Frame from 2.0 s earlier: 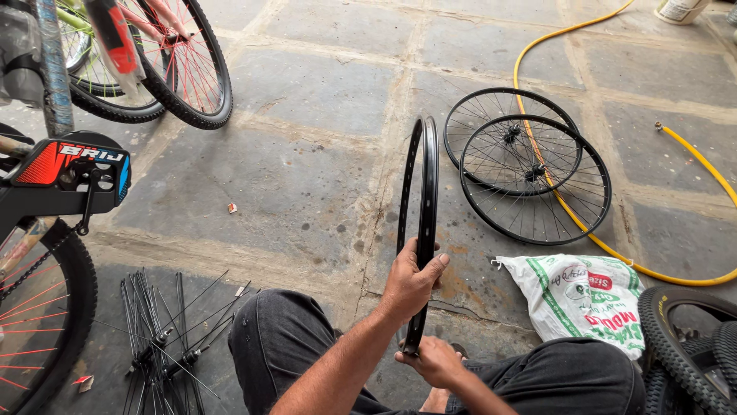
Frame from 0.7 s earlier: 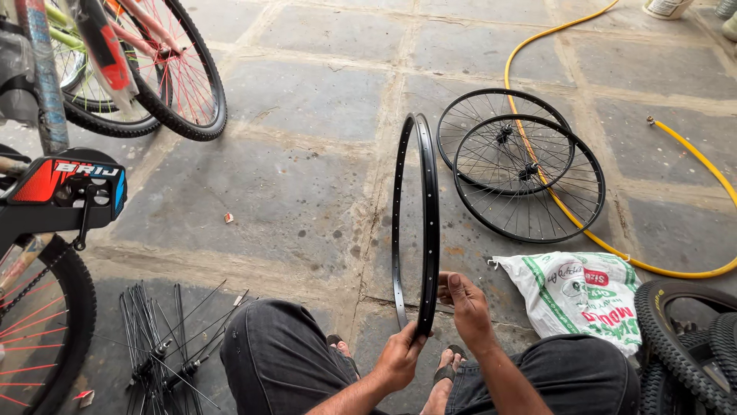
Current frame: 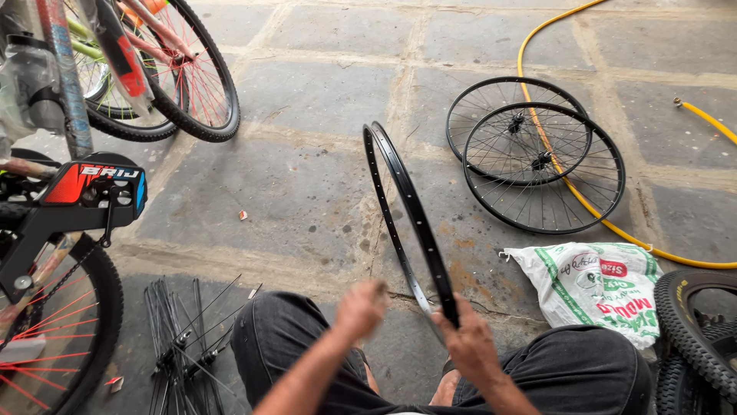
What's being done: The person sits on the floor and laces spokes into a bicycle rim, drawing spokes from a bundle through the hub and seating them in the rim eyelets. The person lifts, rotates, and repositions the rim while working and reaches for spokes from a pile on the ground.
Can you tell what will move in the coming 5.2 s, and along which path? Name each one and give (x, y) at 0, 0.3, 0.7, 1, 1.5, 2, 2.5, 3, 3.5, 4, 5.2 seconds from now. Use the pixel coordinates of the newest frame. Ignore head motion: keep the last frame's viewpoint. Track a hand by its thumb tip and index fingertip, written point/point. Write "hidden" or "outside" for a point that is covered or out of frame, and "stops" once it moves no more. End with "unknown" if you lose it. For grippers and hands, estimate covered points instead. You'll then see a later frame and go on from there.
black bicycle rim without spokes: (411, 228) (425, 232) (453, 225) (443, 224) (431, 227) (428, 227) (433, 226) (433, 224) (429, 229) (440, 227) (443, 216)
left hand: (384, 296)/(385, 282) (352, 197)/(329, 176) (386, 157)/(370, 133) (362, 160)/(354, 151) (341, 164)/(330, 156) (355, 161)/(342, 172) (357, 161)/(339, 184) (347, 168)/(333, 190) (345, 170)/(332, 182) (369, 168)/(349, 177) (364, 153)/(334, 157)
right hand: (436, 313)/(442, 305) (494, 293)/(500, 279) (552, 235)/(564, 211) (542, 215)/(557, 190) (516, 221)/(541, 182) (511, 221)/(529, 198) (511, 225)/(532, 218) (505, 219)/(528, 210) (511, 215)/(529, 211) (527, 211)/(537, 217) (525, 215)/(542, 215)

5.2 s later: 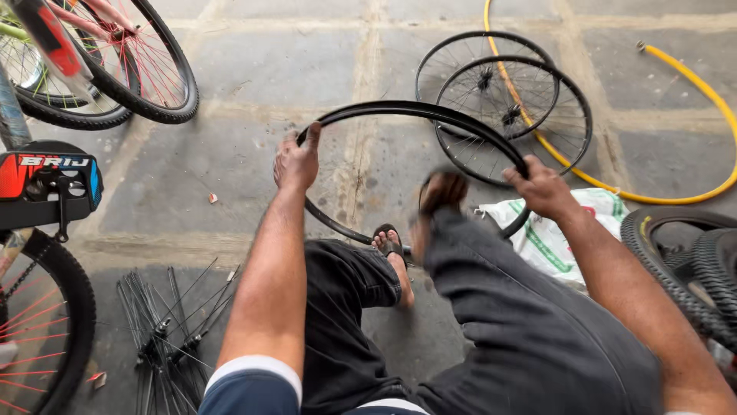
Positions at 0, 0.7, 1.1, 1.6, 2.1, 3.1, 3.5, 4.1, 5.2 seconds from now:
black bicycle rim without spokes: (415, 176) (381, 186) (379, 193) (387, 184) (388, 190) (399, 190) (389, 191) (389, 177) (394, 179)
left hand: (327, 116)/(297, 125) (398, 165)/(396, 165) (394, 192)/(391, 184) (407, 205)/(405, 197) (409, 210)/(404, 207) (415, 212)/(411, 199) (410, 212)/(405, 205) (405, 245)/(388, 223) (412, 253)/(400, 233)
right hand: (495, 168)/(512, 167) (370, 303)/(379, 289) (373, 294)/(387, 291) (387, 296)/(394, 295) (392, 297)/(402, 296) (387, 308)/(390, 306) (387, 299)/(395, 299) (396, 301)/(398, 283) (398, 305)/(403, 292)

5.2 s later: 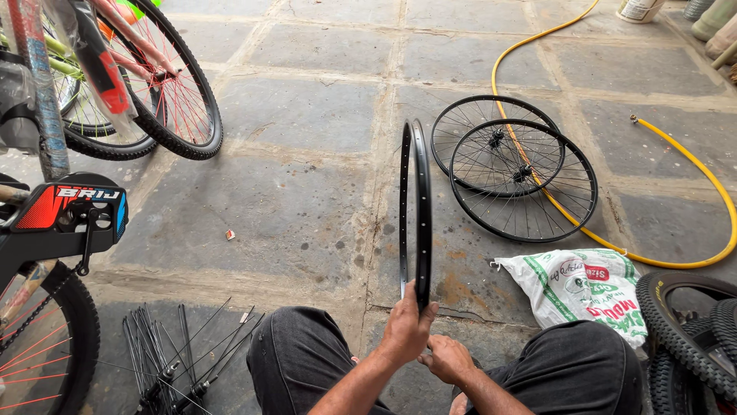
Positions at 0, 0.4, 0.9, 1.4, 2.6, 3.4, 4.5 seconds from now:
black bicycle rim without spokes: (416, 228) (412, 233) (413, 241) (410, 235) (412, 233) (416, 231) (401, 256)
left hand: (434, 304)/(422, 283) (384, 274)/(374, 279) (344, 207)/(331, 197) (333, 193)/(308, 200) (339, 184)/(319, 193) (338, 181)/(316, 199) (421, 236)/(416, 224)
right hand: (414, 357)/(419, 343) (429, 305)/(431, 295) (487, 210)/(510, 174) (493, 232)/(503, 181) (484, 214)/(500, 198) (479, 213)/(499, 194) (399, 389)/(400, 364)

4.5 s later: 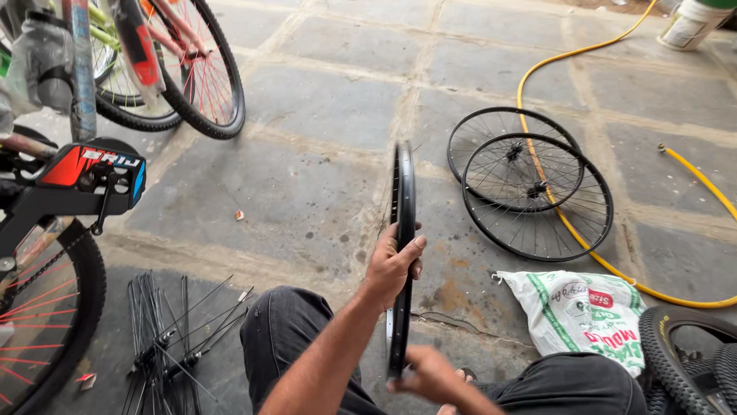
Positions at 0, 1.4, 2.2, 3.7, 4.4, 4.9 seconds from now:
black bicycle rim without spokes: (402, 256) (415, 237) (419, 237) (418, 233) stops
left hand: (423, 238)/(420, 226) (436, 270)/(431, 261) (440, 278)/(436, 265) (425, 312)/(415, 305) (436, 314)/(420, 300) (445, 322)/(427, 302)
right hand: (383, 387)/(388, 363) (394, 353)/(401, 352) (391, 360)/(397, 344) (400, 373)/(404, 358) (395, 369)/(402, 358) (425, 322)/(433, 319)

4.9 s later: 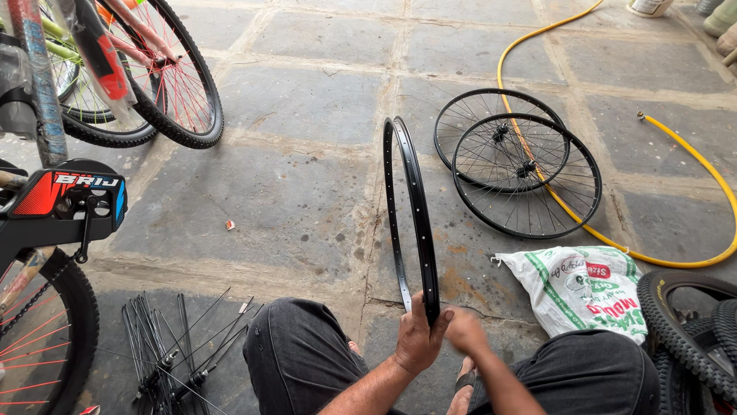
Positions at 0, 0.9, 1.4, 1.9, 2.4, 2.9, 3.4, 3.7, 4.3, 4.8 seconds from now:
black bicycle rim without spokes: (411, 225) (452, 245) (442, 230) (437, 230) (434, 226) (432, 232) (443, 229) (447, 230) (447, 230) (436, 233)
left hand: (451, 310)/(431, 293) (395, 184)/(383, 169) (373, 164)/(356, 157) (369, 173)/(342, 171) (376, 176)/(344, 180) (359, 179)/(340, 191) (378, 169)/(356, 193) (384, 170)/(359, 194) (383, 171)/(358, 189) (414, 195)/(390, 185)
right hand: (430, 312)/(437, 308) (528, 222)/(540, 193) (556, 238)/(572, 186) (500, 225)/(538, 168) (517, 203)/(526, 174) (500, 212)/(517, 209) (522, 220)/(538, 214) (524, 222)/(544, 218) (522, 220)/(542, 212) (495, 249)/(504, 220)

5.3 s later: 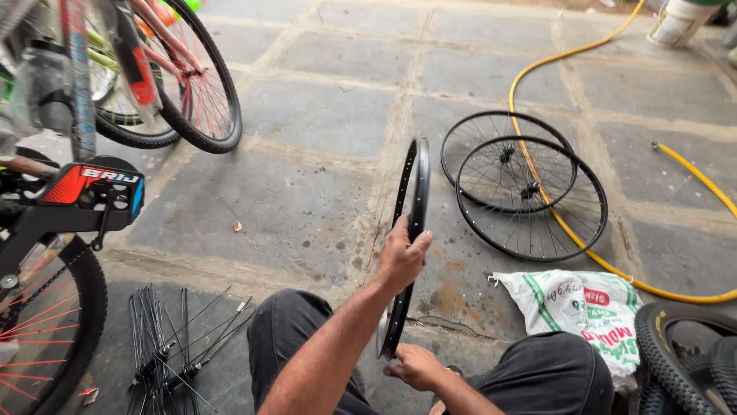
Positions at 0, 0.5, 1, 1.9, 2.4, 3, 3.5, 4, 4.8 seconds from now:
black bicycle rim without spokes: (405, 247) (403, 245) (402, 247) (410, 244) (415, 240) (414, 237) (403, 233) (419, 250) (443, 251)
left hand: (429, 232)/(423, 220) (424, 256)/(420, 245) (422, 269)/(416, 256) (425, 269)/(418, 253) (429, 268)/(421, 252) (430, 269)/(424, 255) (379, 247)/(369, 255) (367, 204)/(357, 209) (383, 186)/(348, 188)
right hand: (375, 369)/(377, 352) (394, 339)/(396, 337) (398, 354)/(404, 353) (386, 361)/(395, 366) (394, 362)/(397, 360) (393, 354)/(399, 353) (423, 319)/(425, 303) (505, 230)/(533, 187) (531, 247)/(567, 189)

